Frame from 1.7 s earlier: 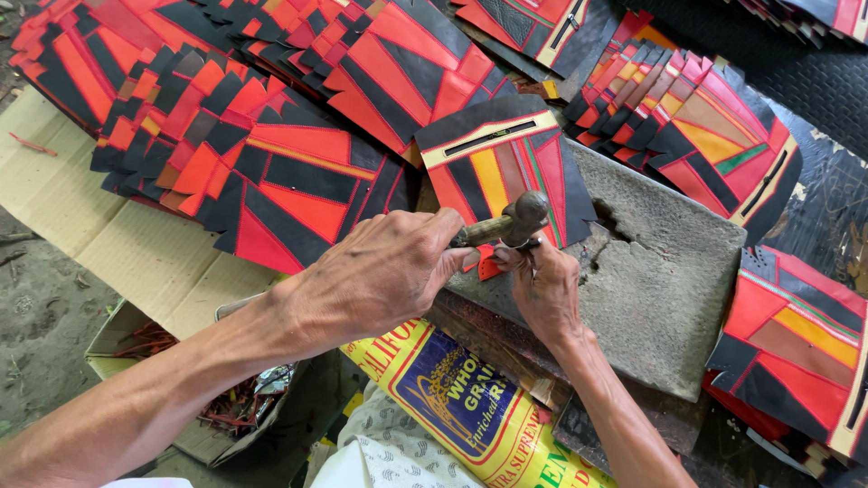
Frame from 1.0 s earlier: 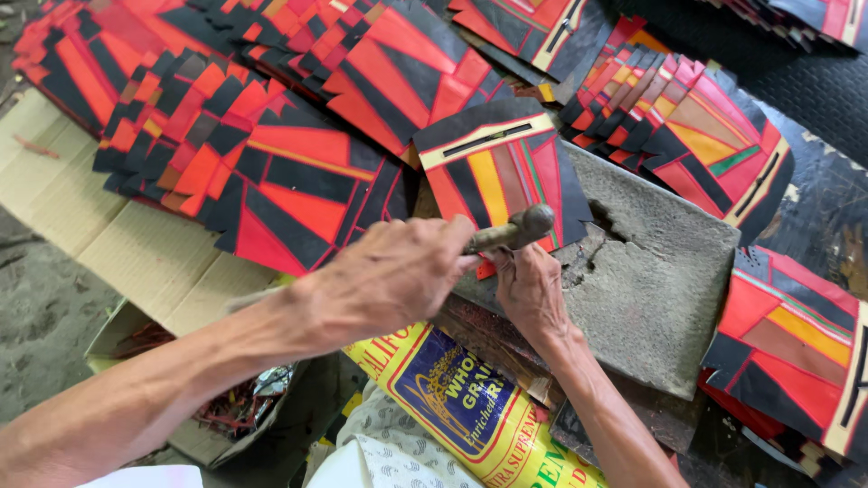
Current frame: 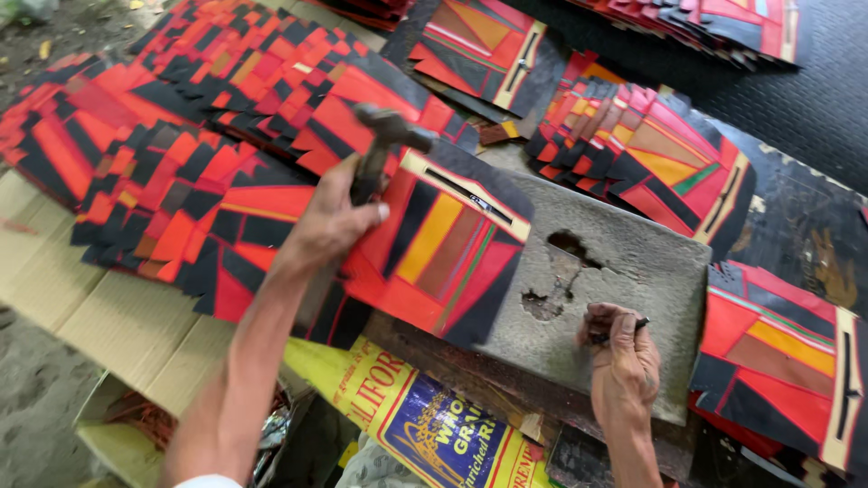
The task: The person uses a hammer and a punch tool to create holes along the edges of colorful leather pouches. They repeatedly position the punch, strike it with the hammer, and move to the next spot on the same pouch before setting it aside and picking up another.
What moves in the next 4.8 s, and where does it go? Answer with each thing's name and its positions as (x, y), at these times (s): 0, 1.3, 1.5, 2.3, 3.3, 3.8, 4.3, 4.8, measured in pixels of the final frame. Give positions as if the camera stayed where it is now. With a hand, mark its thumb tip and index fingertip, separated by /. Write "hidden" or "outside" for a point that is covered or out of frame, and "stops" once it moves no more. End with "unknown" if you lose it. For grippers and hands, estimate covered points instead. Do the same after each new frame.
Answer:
ball-peen hammer with wooden handle: (370, 169) (380, 190) (363, 234) (401, 287) (419, 288) (417, 287) (457, 283) (418, 280)
dark metal hole punch: (617, 327) (479, 288) (479, 288) (476, 287) (476, 287) (475, 286) (477, 283) (479, 280)
patchwork leather pouch panel with yellow stripe and zipper: (441, 247) (458, 222) stops
left hand: (392, 210)/(383, 186) (394, 214)/(360, 206) (376, 264)/(346, 255) (411, 318)/(385, 306) (417, 318)/(390, 300) (417, 314)/(387, 301) (453, 312)/(433, 287) (418, 307)/(388, 294)
right hand: (623, 318)/(598, 314) (467, 289)/(469, 288) (465, 290)/(469, 288) (464, 287)/(468, 286) (470, 278)/(461, 267) (467, 281)/(461, 270) (467, 294)/(453, 290) (476, 275)/(465, 266)

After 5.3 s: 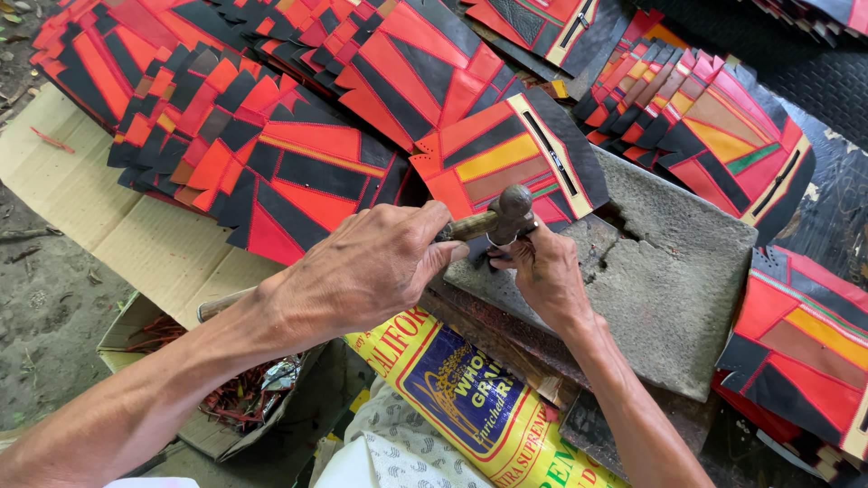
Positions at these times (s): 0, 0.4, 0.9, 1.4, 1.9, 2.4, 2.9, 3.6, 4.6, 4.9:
ball-peen hammer with wooden handle: (465, 228) (487, 220) (472, 224) (467, 226) (482, 223) (454, 217) (444, 230) (445, 229) (504, 223) (440, 237)
dark metal hole punch: (513, 240) (507, 242) (508, 247) (511, 243) (506, 247) (508, 238) (565, 273) (513, 247) (519, 240) (520, 238)
left hand: (462, 253)/(430, 239) (487, 248)/(469, 222) (467, 250)/(436, 236) (463, 253)/(432, 239) (482, 246)/(458, 222) (455, 239)/(430, 229) (438, 248)/(415, 244) (440, 248)/(415, 243) (484, 252)/(472, 224) (438, 256)/(414, 250)
right hand: (513, 235)/(500, 221) (506, 240)/(498, 239) (506, 240)/(500, 229) (509, 232)/(502, 213) (499, 230)/(494, 226) (502, 232)/(507, 232) (543, 272)/(532, 274) (502, 244)/(503, 242) (498, 246)/(493, 234) (516, 235)/(513, 236)

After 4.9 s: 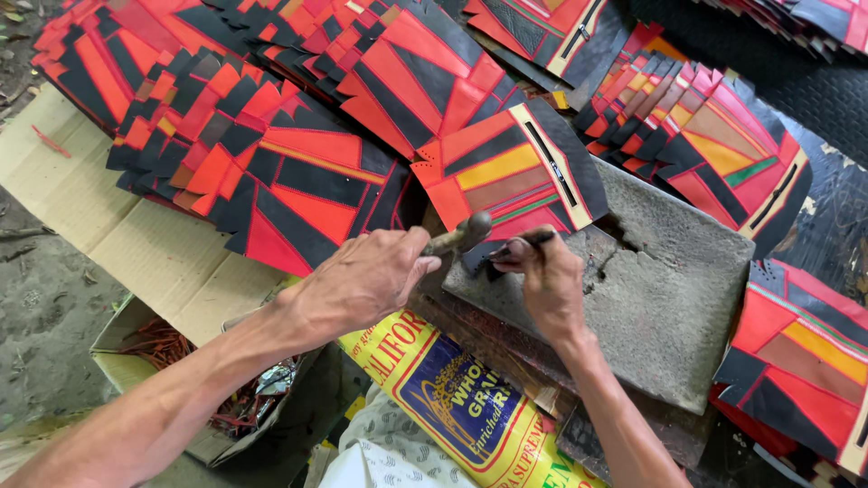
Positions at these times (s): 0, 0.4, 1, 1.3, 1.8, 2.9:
ball-peen hammer with wooden handle: (439, 245) (436, 248) (437, 247) (440, 246) (457, 239) (470, 237)
dark metal hole punch: (519, 247) (522, 263) (520, 263) (519, 266) (518, 263) (518, 258)
left hand: (437, 264)/(413, 257) (430, 268)/(407, 261) (430, 268)/(406, 261) (434, 267)/(411, 258) (454, 265)/(434, 248) (463, 267)/(439, 248)
right hand: (515, 244)/(512, 244) (517, 262)/(514, 260) (515, 263)/(514, 259) (515, 266)/(510, 260) (518, 265)/(509, 259) (518, 256)/(519, 250)

